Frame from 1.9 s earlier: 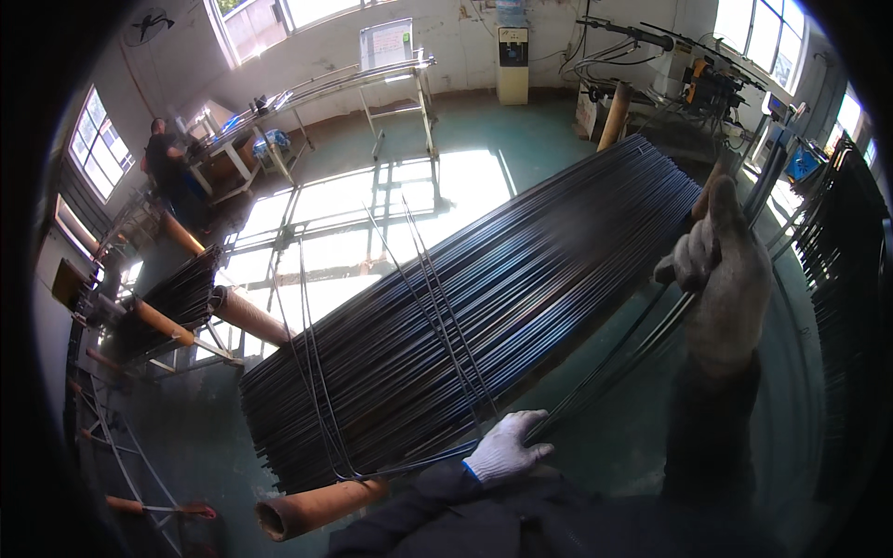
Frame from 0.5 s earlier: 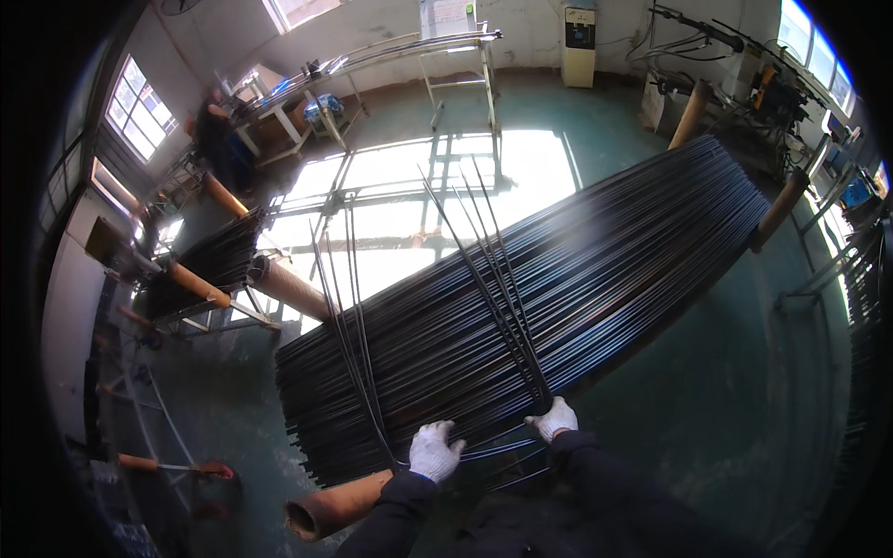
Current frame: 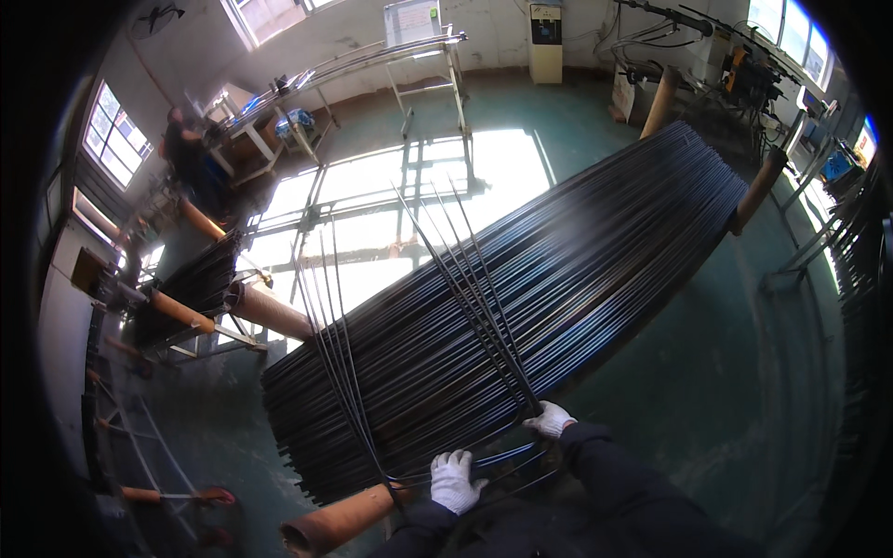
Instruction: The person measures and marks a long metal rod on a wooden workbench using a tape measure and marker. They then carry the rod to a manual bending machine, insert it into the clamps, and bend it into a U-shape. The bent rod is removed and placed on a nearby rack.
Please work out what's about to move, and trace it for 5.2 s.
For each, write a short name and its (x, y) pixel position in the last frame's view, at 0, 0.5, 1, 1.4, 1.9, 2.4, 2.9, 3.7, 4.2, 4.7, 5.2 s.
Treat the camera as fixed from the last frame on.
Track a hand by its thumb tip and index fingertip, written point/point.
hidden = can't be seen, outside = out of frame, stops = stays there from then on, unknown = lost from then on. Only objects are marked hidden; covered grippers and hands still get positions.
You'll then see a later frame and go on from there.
bundle of U-shaped metal rods: (481, 462) (482, 462) (540, 479) (621, 427) (737, 271) hidden hidden (824, 152) (825, 143) (846, 145) (852, 169)
left hand: (484, 481)/(467, 453) (487, 466)/(469, 458) (553, 499)/(528, 466) (610, 468)/(609, 429) (760, 250)/(753, 255) unknown
right hand: (524, 423)/(527, 413) (525, 426)/(520, 411) (591, 396)/(585, 399) (656, 330)/(648, 337) (711, 321)/(683, 314) (861, 226)/(856, 222) (865, 169)/(863, 162) (826, 172)/(827, 176) (827, 149)/(827, 150) (847, 147)/(847, 147) (854, 173)/(855, 174)

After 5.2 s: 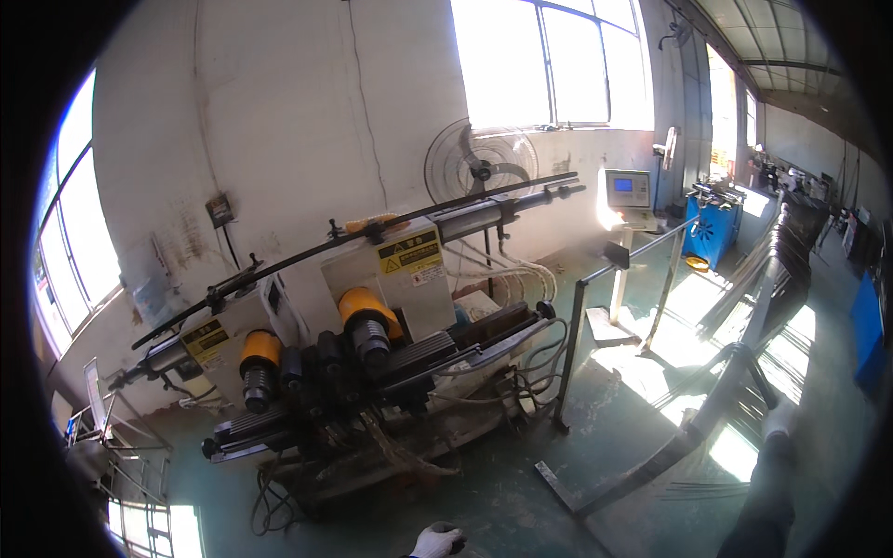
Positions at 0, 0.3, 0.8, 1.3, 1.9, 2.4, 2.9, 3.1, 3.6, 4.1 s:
bundle of U-shaped metal rods: (765, 391) (744, 364) hidden hidden hidden hidden hidden hidden hidden hidden
L-shaped hex key: hidden hidden hidden hidden hidden hidden hidden hidden (183, 489) (134, 477)
left hand: (460, 530)/(462, 531) (438, 539)/(441, 545) outside (324, 554)/(328, 553) (370, 519)/(367, 518) (362, 505)/(368, 509) (309, 533)/(310, 535) (262, 529)/(263, 528) (170, 489)/(173, 488) (121, 462)/(124, 462)
right hand: (774, 404)/(777, 399) (779, 386)/(787, 368) (324, 540)/(305, 522) (222, 462)/(211, 448) (427, 207)/(427, 204) (461, 193)/(460, 188) (310, 261)/(312, 258) (246, 392)/(242, 387) (196, 500)/(193, 495) (146, 489)/(145, 485)

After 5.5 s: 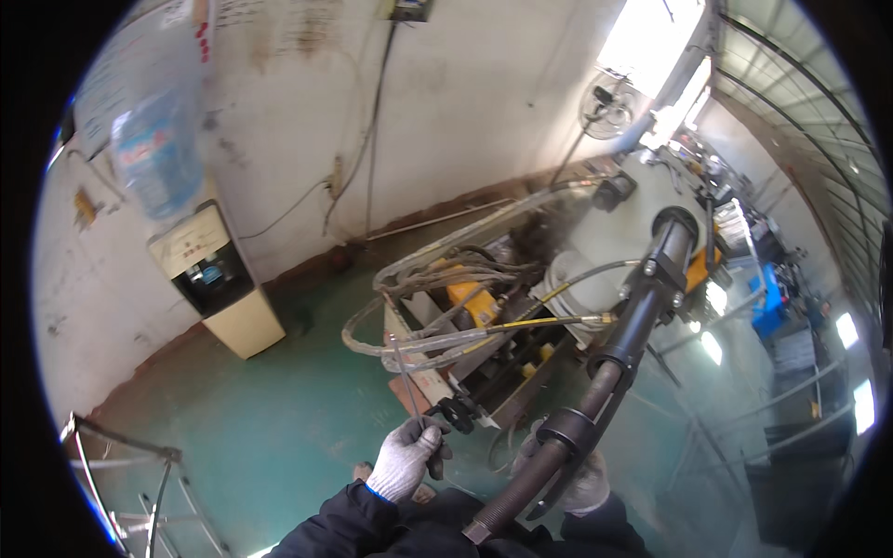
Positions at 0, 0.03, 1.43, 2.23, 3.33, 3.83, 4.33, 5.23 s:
L-shaped hex key: (412, 393) (420, 394) (532, 459) (525, 436) (523, 433) (493, 427) (465, 419) (498, 398)
left hand: (435, 428)/(443, 431) (441, 426)/(450, 430) (563, 425)/(538, 417) (527, 429)/(521, 399) (503, 406)/(515, 387) (505, 439)/(519, 413) (542, 405)/(521, 407) (498, 367)/(484, 410)
right hand: (577, 449)/(543, 425) (578, 452)/(544, 428) (534, 464)/(536, 453) (521, 447)/(520, 435) (525, 446)/(511, 436) (490, 445)/(483, 433) (470, 408)/(446, 416) (529, 348)/(529, 359)

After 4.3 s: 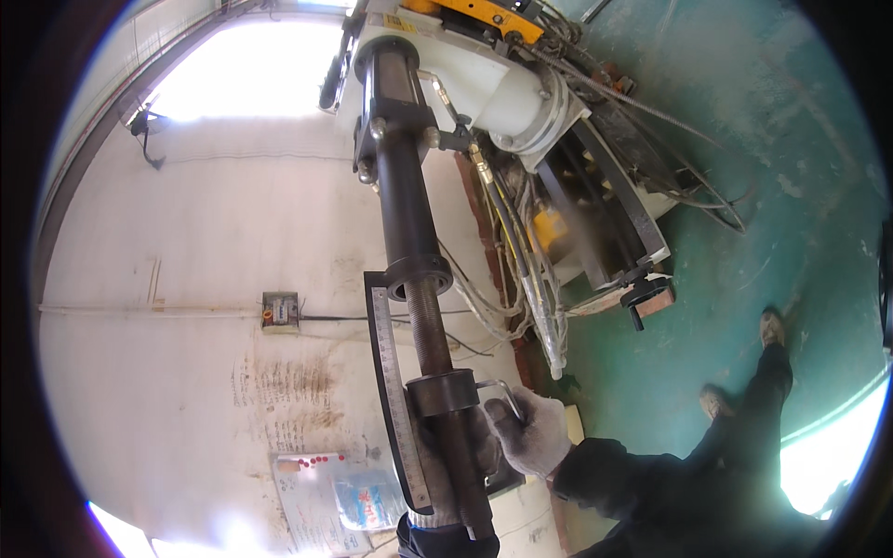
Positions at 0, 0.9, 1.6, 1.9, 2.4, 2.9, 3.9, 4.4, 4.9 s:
L-shaped hex key: (512, 402) (510, 356) (513, 348) (522, 369) (542, 386) (565, 401) stops
black threaded stop collar: (444, 392) (444, 392) (444, 392) (444, 392) (444, 392) (446, 404) (452, 406) (462, 410) (460, 408)
left hand: (409, 412)/(455, 392) (411, 409)/(470, 411) (421, 405)/(479, 401) (429, 399)/(481, 393) (430, 390)/(478, 394) (416, 392)/(477, 406) (412, 394)/(457, 396) (438, 399)/(458, 399) (426, 402)/(451, 397)
right hand: (485, 407)/(503, 419) (464, 314)/(476, 313) (487, 339)/(483, 319) (522, 367)/(492, 361) (549, 404)/(519, 398) (489, 417)/(478, 407) (473, 424)/(473, 405) (477, 428)/(472, 406) (476, 425)/(474, 398)

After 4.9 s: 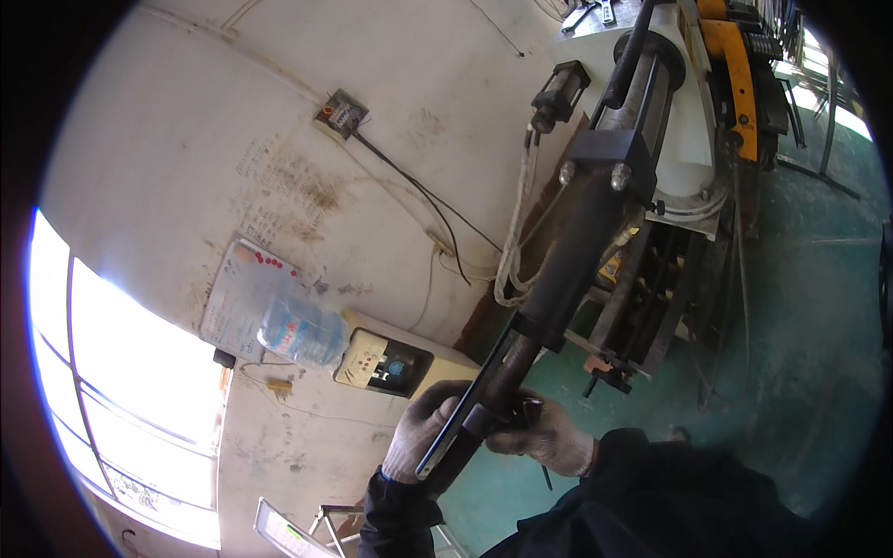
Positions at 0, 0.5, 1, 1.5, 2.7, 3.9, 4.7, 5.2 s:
L-shaped hex key: (543, 463) (541, 467) (547, 472) (541, 485) (468, 440) (454, 319) (482, 316) (436, 358)
black threaded stop collar: (486, 421) (487, 421) (489, 420) (494, 420) (550, 402) (559, 396) (543, 399) (542, 378)
left hand: (470, 405)/(473, 389) (463, 398)/(474, 392) (480, 414)/(480, 398) (479, 427)/(491, 422) (510, 448)/(517, 437) (470, 379)/(473, 374) (476, 378)/(481, 370) (419, 281)/(442, 298)
right hand: (487, 440)/(486, 401) (480, 437)/(483, 401) (480, 439)/(482, 409) (475, 439)/(484, 412) (519, 444)/(530, 446) (567, 385)/(537, 369) (551, 390)/(521, 377) (531, 366)/(508, 366)

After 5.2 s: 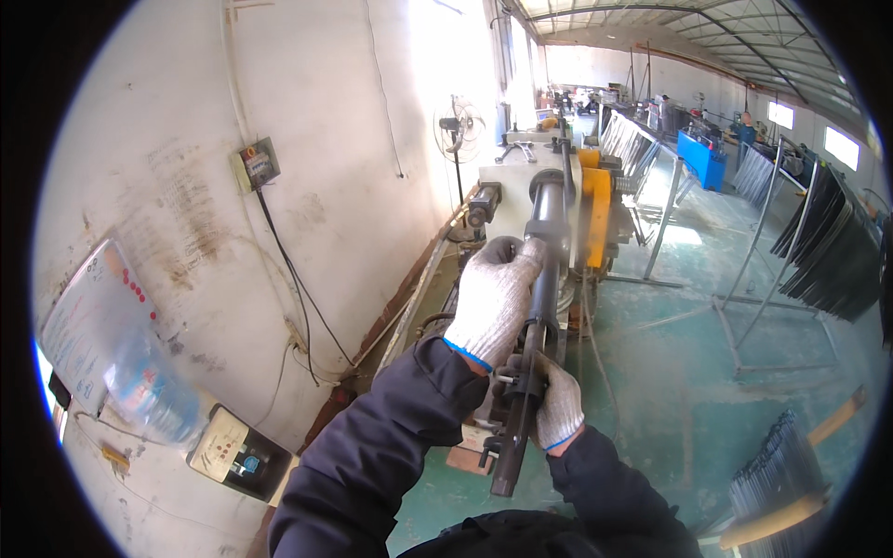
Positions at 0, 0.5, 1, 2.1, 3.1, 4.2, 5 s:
L-shaped hex key: (511, 321) (494, 418) (484, 387) (494, 353) (489, 370) (501, 319) (501, 327)
black threaded stop collar: (526, 381) (533, 373) (531, 383) (530, 388) (530, 389) (541, 393) (537, 392)
left hand: (537, 243)/(539, 261) (517, 407)/(494, 421) (512, 382)/(510, 373) (502, 377)/(508, 361) (493, 359)/(498, 351) (510, 312)/(516, 323) (514, 319)/(522, 328)
right hand: (537, 354)/(515, 361) (540, 352)/(526, 361) (544, 354)/(521, 359) (545, 356)/(521, 360) (544, 356)/(519, 360) (557, 361)/(521, 363) (551, 359)/(523, 362)

